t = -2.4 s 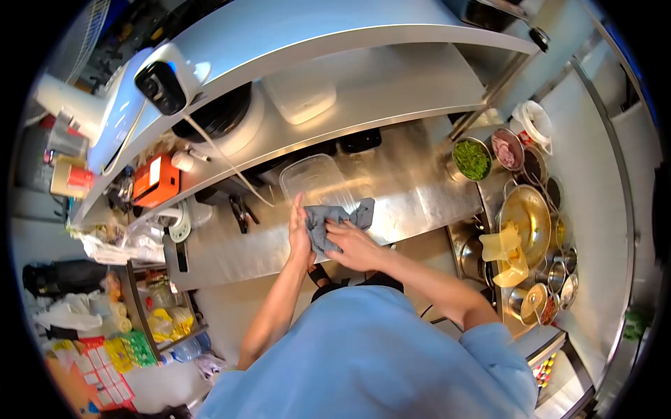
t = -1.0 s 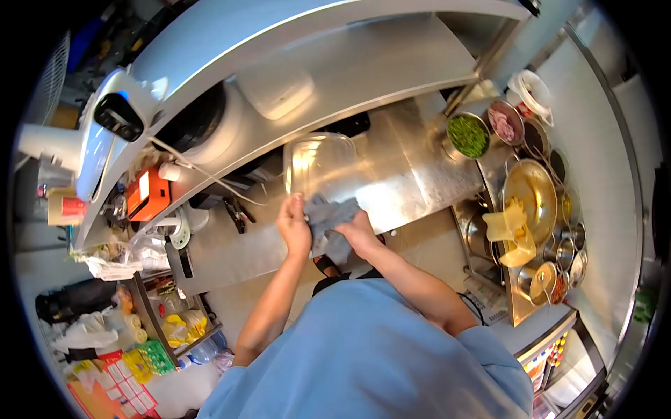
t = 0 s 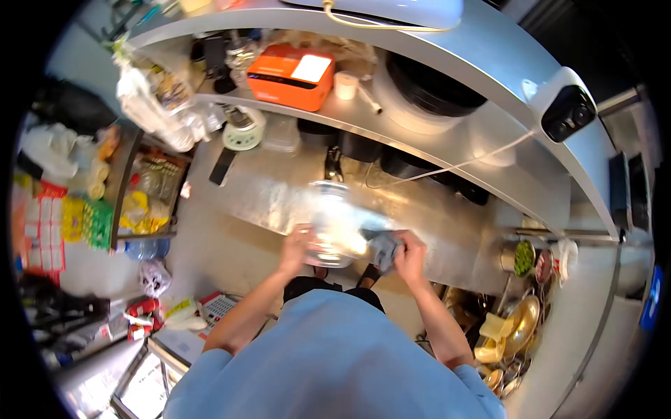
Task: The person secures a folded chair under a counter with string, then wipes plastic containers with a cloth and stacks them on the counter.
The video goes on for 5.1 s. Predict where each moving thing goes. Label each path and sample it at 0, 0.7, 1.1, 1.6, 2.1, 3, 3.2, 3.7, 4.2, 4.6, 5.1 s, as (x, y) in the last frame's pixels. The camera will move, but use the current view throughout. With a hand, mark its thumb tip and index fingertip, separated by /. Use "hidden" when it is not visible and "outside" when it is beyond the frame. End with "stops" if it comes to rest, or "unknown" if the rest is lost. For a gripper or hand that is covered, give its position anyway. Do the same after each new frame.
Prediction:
grey cloth: (383, 249) (512, 191) (529, 199) (535, 205) (555, 259) (474, 238) (476, 261) (489, 237) (505, 261) (504, 268) (517, 259)
clear plastic lid: (333, 224) (280, 188) stops
clear plastic lid: (493, 141) (493, 141) (498, 146) (503, 158) (526, 238) (454, 239) (439, 254) (453, 245) (463, 260) (500, 222) (483, 264)
left hand: (308, 229)/(309, 225) (410, 229)/(413, 222) (493, 211)/(494, 196) (495, 162)/(482, 145) (537, 192)/(528, 183) (458, 242)/(453, 227) (457, 255)/(459, 246) (471, 235)/(475, 227) (488, 253)/(486, 252) (503, 234)/(499, 230) (498, 262)/(492, 266)
right hand: (399, 245)/(393, 238) (522, 156)/(524, 157) (533, 161)/(537, 155) (540, 169)/(541, 167) (558, 247)/(563, 239) (466, 243)/(470, 231) (467, 257)/(475, 242) (493, 246)/(491, 241) (506, 265)/(510, 258) (508, 270)/(510, 261) (519, 259)/(524, 249)

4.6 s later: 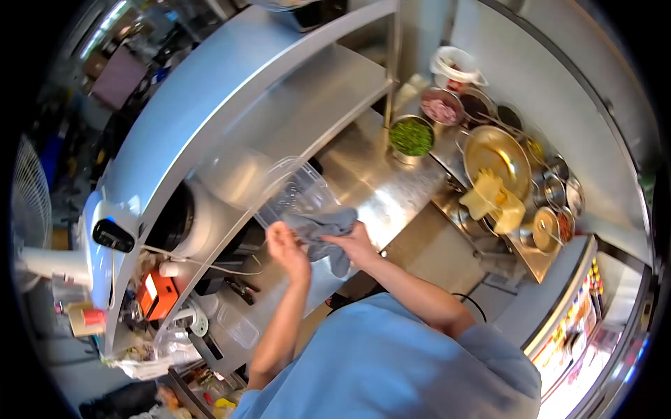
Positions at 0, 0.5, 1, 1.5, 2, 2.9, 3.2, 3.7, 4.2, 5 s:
grey cloth: (323, 233) (331, 205) (380, 216) (325, 221) (339, 210) (308, 216) (319, 225) (330, 197) (371, 210) (373, 190)
clear plastic lid: (295, 201) (331, 237) (299, 222) (317, 218) (310, 206) (330, 256) (303, 246) (324, 205) (370, 242) (350, 195)
left hand: (279, 227)/(280, 224) (316, 235)/(324, 238) (284, 226)/(281, 214) (290, 221)/(292, 211) (301, 208)/(299, 220) (317, 235)/(319, 236) (302, 239)/(303, 236) (318, 212)/(316, 204) (362, 248)/(365, 236) (340, 203)/(346, 203)
right hand: (325, 231)/(325, 218) (330, 204)/(324, 190) (363, 216)/(361, 200) (325, 235)/(313, 227) (334, 224)/(323, 209) (321, 229)/(319, 205) (339, 241)/(311, 205) (346, 203)/(348, 195) (397, 228)/(396, 213) (374, 165)/(377, 171)

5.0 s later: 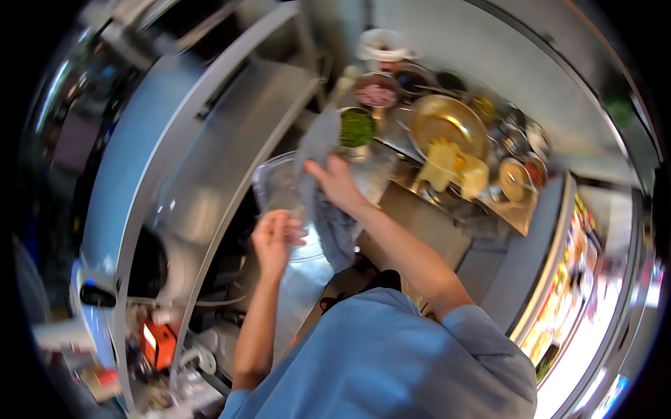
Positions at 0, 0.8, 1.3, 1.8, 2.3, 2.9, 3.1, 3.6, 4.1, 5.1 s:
grey cloth: (325, 191) (311, 233) (293, 236) (326, 224) (316, 265) (299, 262) (299, 262) (299, 262) (290, 268) (275, 244)
clear plastic lid: (290, 204) (277, 236) (258, 267) (292, 281) (271, 318) (240, 351) stops
clear plastic lid: (189, 215) (189, 215) (189, 215) (189, 215) (189, 215) (189, 215) (201, 216) (269, 263) (283, 313) (264, 293)
left hand: (284, 214)/(291, 212) (254, 255)/(249, 244) (237, 288)/(236, 276) (262, 293)/(266, 284) (249, 326)/(249, 319) (235, 363)/(227, 364) (230, 366)/(223, 366) (248, 291)/(243, 280) (277, 329)/(272, 323) (235, 308)/(235, 301)
right hand: (309, 169)/(315, 173) (288, 273)/(275, 262) (269, 287)/(258, 283) (284, 247)/(280, 241) (282, 289)/(280, 282) (202, 240)/(208, 232) (203, 198)/(212, 195) (245, 236)/(244, 232) (283, 276)/(280, 268) (253, 264)/(249, 256)

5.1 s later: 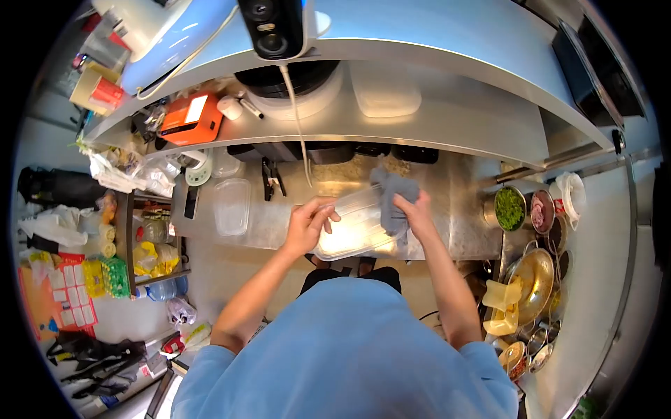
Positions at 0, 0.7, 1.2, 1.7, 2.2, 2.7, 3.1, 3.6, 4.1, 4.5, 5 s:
grey cloth: (395, 199) (392, 223) (379, 226) (414, 205) (410, 228) (391, 215) (382, 212) (404, 197) (416, 222) (396, 194) (381, 192)
clear plastic lid: (354, 223) (366, 222) (392, 198) (396, 233) (386, 208) (397, 228) (391, 224) (384, 218) (381, 220) (395, 218) (363, 216)
left hand: (333, 210)/(338, 206) (351, 206)/(354, 205) (363, 205)/(354, 193) (385, 220)/(388, 214) (367, 211)/(364, 197) (378, 221)/(377, 204) (369, 217)/(368, 203) (368, 215)/(365, 193) (368, 209)/(359, 179) (379, 218)/(384, 207) (348, 216)/(353, 209)
right hand: (388, 202)/(389, 190) (399, 212)/(400, 197) (398, 216)/(404, 205) (419, 220)/(422, 204) (422, 225)/(429, 213) (393, 239)/(389, 225) (387, 227)/(385, 212) (399, 195)/(415, 177) (427, 238)/(423, 222) (387, 211)/(400, 185) (384, 209)/(385, 193)

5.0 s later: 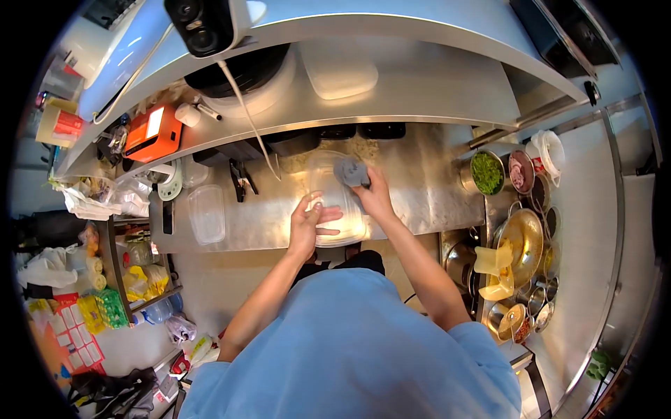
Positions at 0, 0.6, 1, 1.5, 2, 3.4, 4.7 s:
grey cloth: (352, 174) (353, 189) (351, 189) (351, 189) (351, 189) (316, 193) (392, 166)
clear plastic lid: (335, 200) (211, 232) (209, 210) stops
clear plastic lid: (341, 71) (341, 71) (341, 71) (335, 75) (373, 173) (323, 216) (364, 197)
left hand: (319, 203)/(324, 195) (211, 244)/(210, 240) (197, 219)/(186, 218) (202, 224)/(191, 217) (297, 225)/(300, 207) (298, 204)/(298, 211) (351, 194)/(355, 196)
right hand: (355, 191)/(354, 174) (365, 178)/(366, 169) (366, 65)/(376, 69) (363, 69)/(371, 71) (387, 195)/(389, 186) (325, 201)/(319, 180) (387, 173)/(393, 157)

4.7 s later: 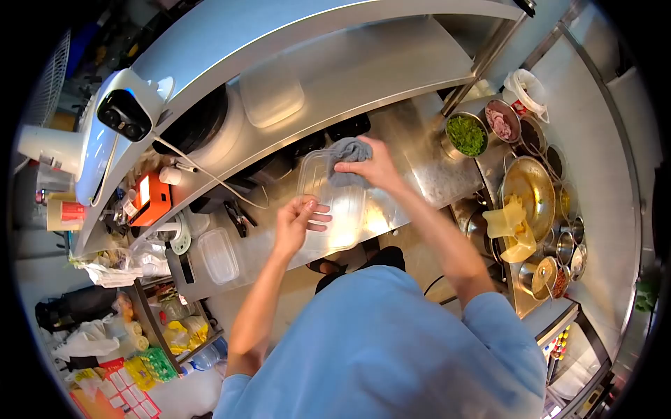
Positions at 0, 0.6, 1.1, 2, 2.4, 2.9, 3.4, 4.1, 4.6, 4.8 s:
grey cloth: (349, 162) (312, 188) (347, 226) (372, 157) (346, 195) (352, 203) (315, 222) (289, 214) (311, 190) (314, 210)
clear plastic lid: (331, 200) (301, 180) (298, 188) (325, 206) (321, 216) (319, 200) (320, 230) (264, 249) (291, 216) (274, 189)
left hand: (314, 201)/(321, 202) (279, 185)/(275, 171) (279, 194)/(279, 186) (303, 194)/(297, 190) (300, 192)/(296, 199) (286, 193)/(268, 185) (283, 240)/(285, 232) (235, 253)/(240, 252) (267, 228)/(276, 229) (262, 217)/(270, 215)
right hand: (340, 171)/(343, 155) (312, 225)/(306, 205) (362, 220)/(355, 206) (356, 135)/(349, 135) (327, 174)/(334, 161) (348, 192)/(354, 187) (303, 223)/(302, 210) (268, 206)/(266, 192) (288, 181)/(296, 169) (302, 200)/(306, 189)

